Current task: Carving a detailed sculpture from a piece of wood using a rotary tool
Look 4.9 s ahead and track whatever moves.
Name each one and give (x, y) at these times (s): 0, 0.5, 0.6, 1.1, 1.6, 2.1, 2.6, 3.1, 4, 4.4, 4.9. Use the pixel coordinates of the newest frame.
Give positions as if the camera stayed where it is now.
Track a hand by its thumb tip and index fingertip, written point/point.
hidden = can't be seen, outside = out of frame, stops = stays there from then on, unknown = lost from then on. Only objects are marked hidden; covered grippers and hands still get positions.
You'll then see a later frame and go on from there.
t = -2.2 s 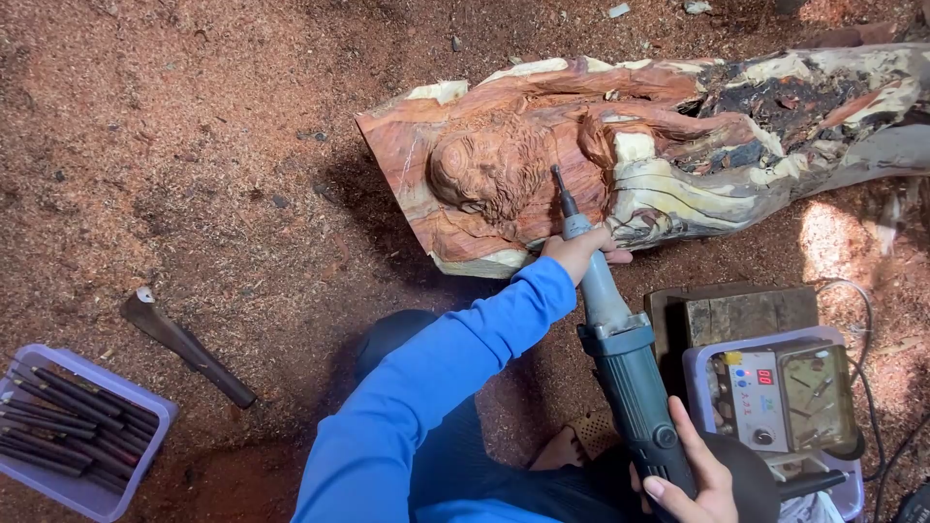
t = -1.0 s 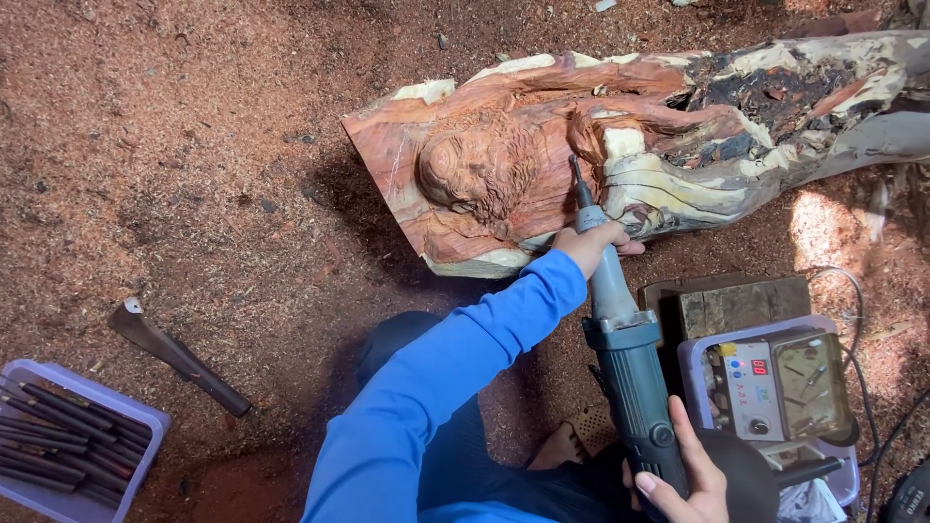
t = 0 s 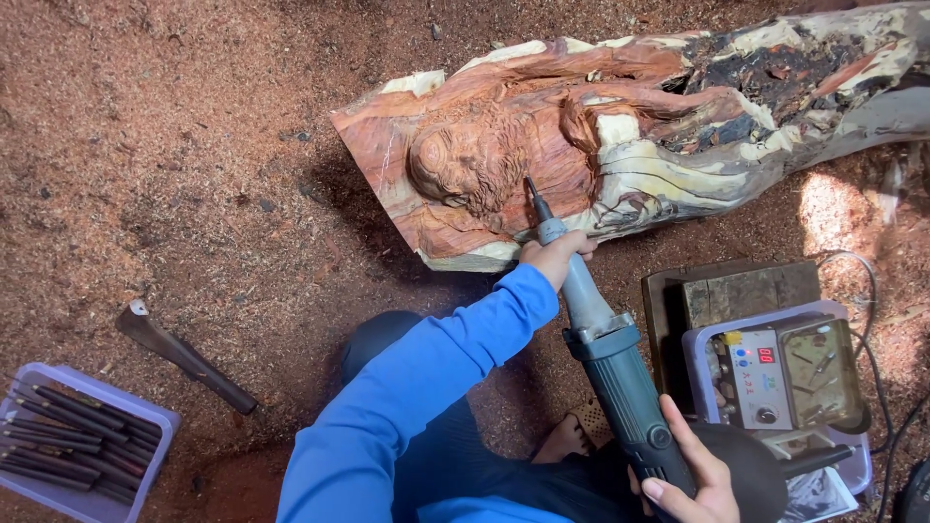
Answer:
teal and grey rotary die grinder: (607, 353) (632, 345) (625, 345) (604, 352) (627, 348) (607, 348) (612, 355) (602, 357) (626, 336) (628, 337) (619, 335)
left hand: (585, 241)/(575, 247) (619, 235)/(606, 241) (605, 236)/(591, 239) (577, 244)/(572, 250) (610, 241)/(588, 244) (585, 241)/(580, 246) (593, 256)/(583, 250) (572, 249)/(572, 251) (613, 226)/(615, 228) (619, 230)/(625, 236) (621, 224)/(626, 236)
right hand: (650, 493)/(666, 401) (663, 484)/(685, 393) (664, 486)/(680, 395) (650, 487)/(662, 396) (662, 487)/(680, 399) (648, 482)/(661, 396) (651, 490)/(667, 403) (650, 489)/(656, 402) (655, 475)/(676, 390) (654, 480)/(677, 396) (640, 475)/(669, 391)

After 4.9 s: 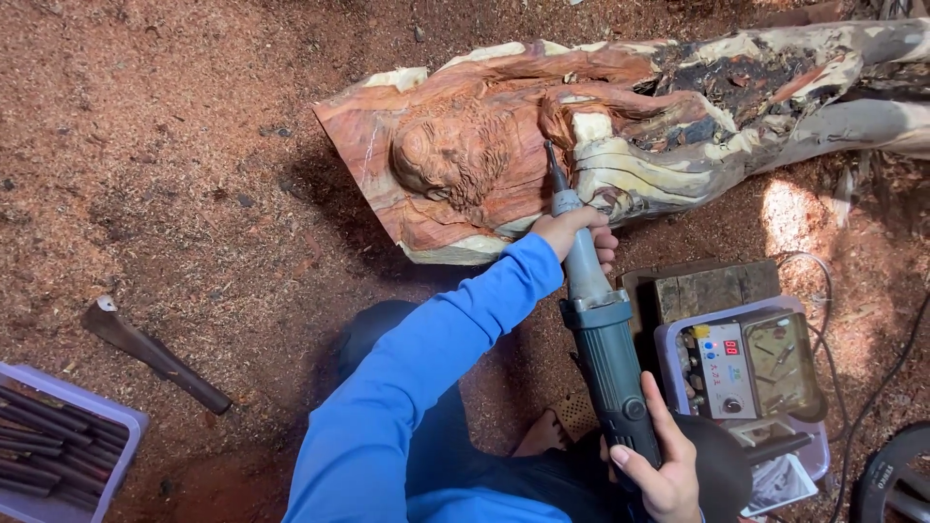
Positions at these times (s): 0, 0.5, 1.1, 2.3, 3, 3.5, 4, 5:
right hand: (619, 458)/(645, 376) (617, 461)/(645, 381) (614, 460)/(643, 380) (610, 464)/(639, 379) (609, 470)/(642, 388) (602, 462)/(636, 377) (610, 475)/(649, 394) (596, 469)/(637, 392)

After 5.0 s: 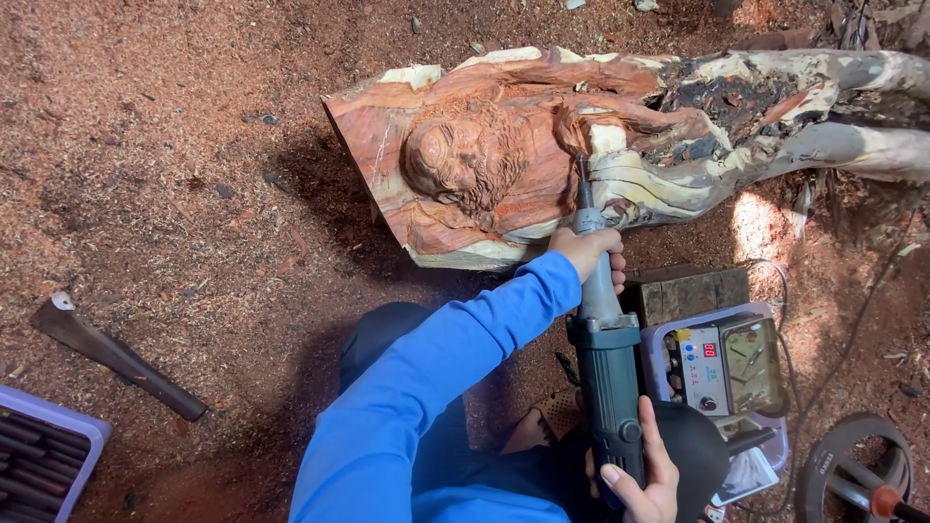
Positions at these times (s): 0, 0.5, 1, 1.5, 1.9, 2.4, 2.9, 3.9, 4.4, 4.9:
teal and grey rotary die grinder: (606, 344) (607, 340) (605, 335) (603, 333) (604, 326) (608, 334) (600, 319) (598, 316) (649, 251) (634, 253)
left hand: (615, 243)/(616, 251) (616, 239)/(617, 246) (615, 233)/(615, 242) (612, 230)/(614, 238) (614, 221)/(615, 234) (635, 240)/(645, 236) (617, 221)/(617, 229) (614, 223)/(614, 231) (679, 131)/(668, 145) (652, 155)/(651, 144)
right hand: (609, 479)/(643, 400) (611, 475)/(647, 395) (613, 469)/(645, 390) (608, 468)/(642, 388) (608, 464)/(640, 384) (609, 485)/(644, 406) (614, 462)/(639, 377) (610, 455)/(635, 369) (504, 480)/(519, 447) outside

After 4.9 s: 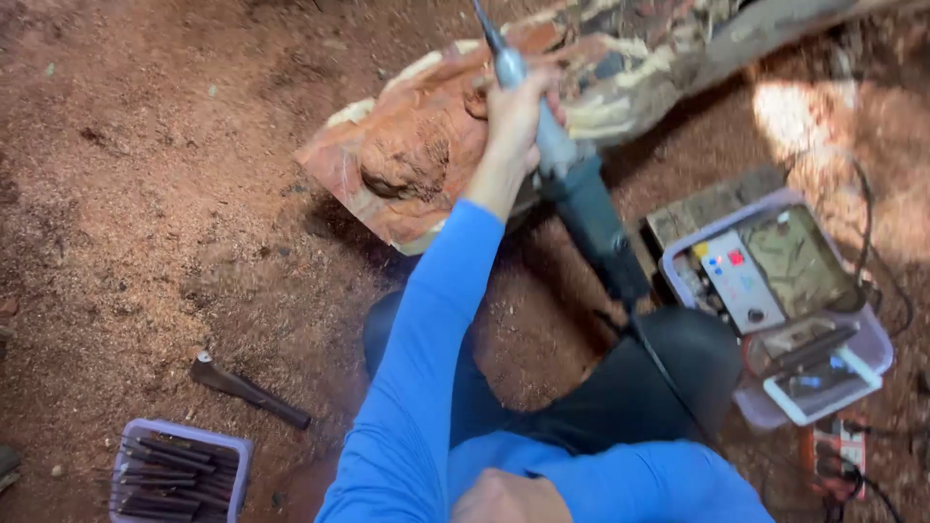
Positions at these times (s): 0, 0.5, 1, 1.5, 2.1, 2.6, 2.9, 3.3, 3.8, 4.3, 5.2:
teal and grey rotary die grinder: (571, 177) (564, 276) (544, 250) (539, 248) (540, 249) (540, 248) (539, 248) (542, 252) (539, 251) (540, 260) (543, 260)
left hand: (549, 84)/(548, 75) (562, 184)/(567, 181) (541, 163)/(546, 167) (539, 163)/(545, 168) (539, 163)/(544, 168) (542, 155)/(549, 163) (539, 161)/(543, 167) (543, 166)/(544, 172) (540, 167)/(544, 172) stops
right hand: (472, 520)/outside (598, 385)/(600, 299) (574, 365)/(590, 278) (566, 362)/(584, 278) (564, 359)/(582, 277) (561, 362)/(582, 278) (561, 361)/(582, 277) (562, 364)/(582, 281) (559, 365)/(581, 282) (561, 373)/(583, 291) (566, 377)/(590, 297)

